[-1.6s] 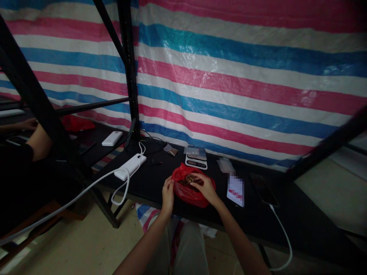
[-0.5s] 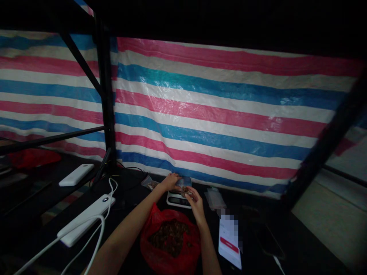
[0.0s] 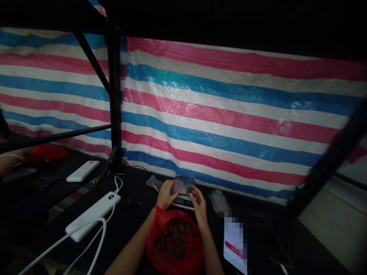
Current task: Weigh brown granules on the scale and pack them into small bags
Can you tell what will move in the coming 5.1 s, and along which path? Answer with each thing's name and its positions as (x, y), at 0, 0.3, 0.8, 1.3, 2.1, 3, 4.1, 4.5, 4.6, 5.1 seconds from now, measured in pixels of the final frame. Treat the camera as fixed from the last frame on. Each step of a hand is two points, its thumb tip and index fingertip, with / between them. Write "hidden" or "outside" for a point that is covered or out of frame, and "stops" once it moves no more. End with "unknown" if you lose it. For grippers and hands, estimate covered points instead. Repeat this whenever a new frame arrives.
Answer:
small clear plastic measuring cup: (190, 191) (191, 189) (184, 189) (196, 194) (185, 226) (178, 235) (177, 225) (195, 194) (197, 192) (203, 194)
small clear zip bag: (179, 187) (182, 193) (179, 193) (183, 190) (184, 188) (184, 188) (184, 188) (184, 188) (184, 188) (190, 188)
left hand: (179, 191)/(178, 182) (184, 198)/(183, 188) (183, 197)/(182, 186) (184, 196)/(184, 185) (160, 190)/(172, 191) (154, 230)/(159, 225) (151, 234)/(160, 220) (148, 239)/(159, 224) (144, 232)/(156, 216) (192, 192)/(192, 181)
right hand: (190, 194)/(191, 188) (192, 192)/(192, 184) (189, 192)/(180, 186) (198, 199)/(194, 189) (190, 232)/(185, 221) (182, 236)/(175, 227) (181, 228)/(179, 215) (199, 198)/(196, 189) (202, 196)/(199, 188) (207, 197)/(202, 191)

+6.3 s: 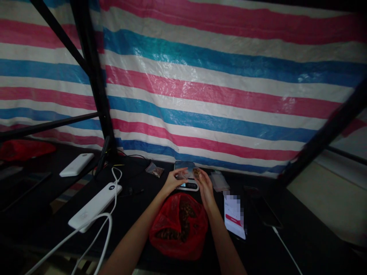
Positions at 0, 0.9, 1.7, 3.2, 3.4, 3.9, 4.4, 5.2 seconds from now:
small clear plastic measuring cup: (196, 173) (185, 172) (202, 179) (172, 231) (171, 225) (183, 209) (202, 177) (199, 171)
small clear zip bag: (183, 174) (181, 175) (187, 168) (182, 171) (182, 171) (182, 171) (182, 171) (188, 167)
left hand: (188, 181)/(186, 169) (187, 181)/(186, 171) (191, 172)/(191, 158) (152, 218)/(153, 213) (152, 215)/(152, 211) (146, 206)/(147, 202) (144, 179)/(146, 175) (190, 171)/(190, 163)
right hand: (200, 175)/(199, 170) (188, 174)/(182, 167) (205, 181)/(204, 177) (173, 239)/(167, 225) (170, 234)/(167, 219) (187, 213)/(184, 200) (206, 177)/(204, 172) (203, 174)/(200, 170)

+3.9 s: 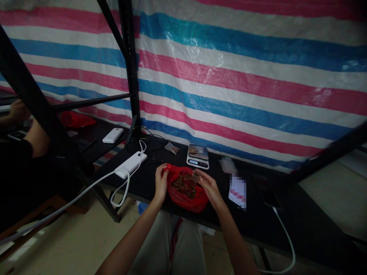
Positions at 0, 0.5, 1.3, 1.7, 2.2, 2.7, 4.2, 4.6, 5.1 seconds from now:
small clear plastic measuring cup: (196, 176) (214, 157) (210, 153) (202, 155) (202, 154) (202, 156) (203, 159) (190, 180) (214, 168)
left hand: (167, 169)/(168, 167) (167, 150)/(168, 147) (204, 151)/(204, 145) (198, 158)/(198, 152) (198, 159)/(198, 153) (199, 159)/(199, 153) (170, 174)/(172, 176) (171, 178)/(171, 172) (167, 175)/(166, 167)
right hand: (200, 178)/(197, 170) (218, 157)/(217, 153) (215, 155)/(213, 152) (206, 154)/(206, 151) (204, 155)/(205, 148) (205, 156)/(203, 151) (204, 161)/(205, 159) (190, 183)/(187, 175) (214, 169)/(215, 162)

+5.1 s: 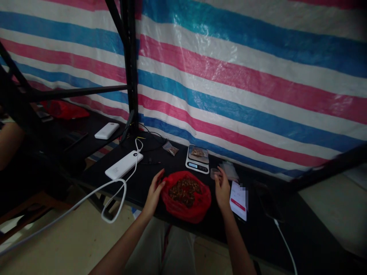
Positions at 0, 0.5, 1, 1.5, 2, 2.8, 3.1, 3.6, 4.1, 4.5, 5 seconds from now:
left hand: (164, 181)/(164, 171) (174, 148)/(178, 151) (178, 153)/(180, 156) (178, 153)/(180, 156) (179, 154)/(181, 157) (179, 156)/(181, 158) stops
right hand: (215, 176)/(217, 168) (216, 175)/(217, 171) (210, 153)/(208, 152) (206, 156)/(206, 153) (206, 156)/(206, 155) (216, 165)/(215, 165) (204, 175)/(204, 174) (189, 189)/(186, 186) (189, 180)/(187, 176) (206, 155)/(208, 157) (205, 155)/(205, 156)

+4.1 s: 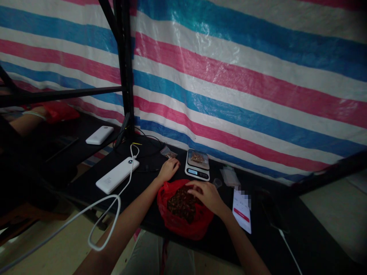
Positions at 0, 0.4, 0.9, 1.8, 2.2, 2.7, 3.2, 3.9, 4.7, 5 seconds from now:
small clear zip bag: (198, 159) (198, 159) (198, 158) (188, 170) stops
left hand: (179, 164)/(181, 166) (179, 163)/(180, 166) (179, 164)/(181, 167) (185, 166)/(185, 167) (185, 165)/(184, 165) (183, 163)/(183, 163) (183, 163)/(184, 164) (185, 164)/(185, 165) (185, 166)/(185, 166) (187, 167)/(186, 166)
right hand: (190, 190)/(187, 185) (207, 161)/(209, 162) (205, 161)/(205, 161) (194, 170)/(195, 166) (195, 170)/(196, 166) (196, 170)/(197, 165) (195, 170)/(198, 167) (195, 170)/(198, 167) (194, 170)/(199, 169) (193, 171)/(196, 166)

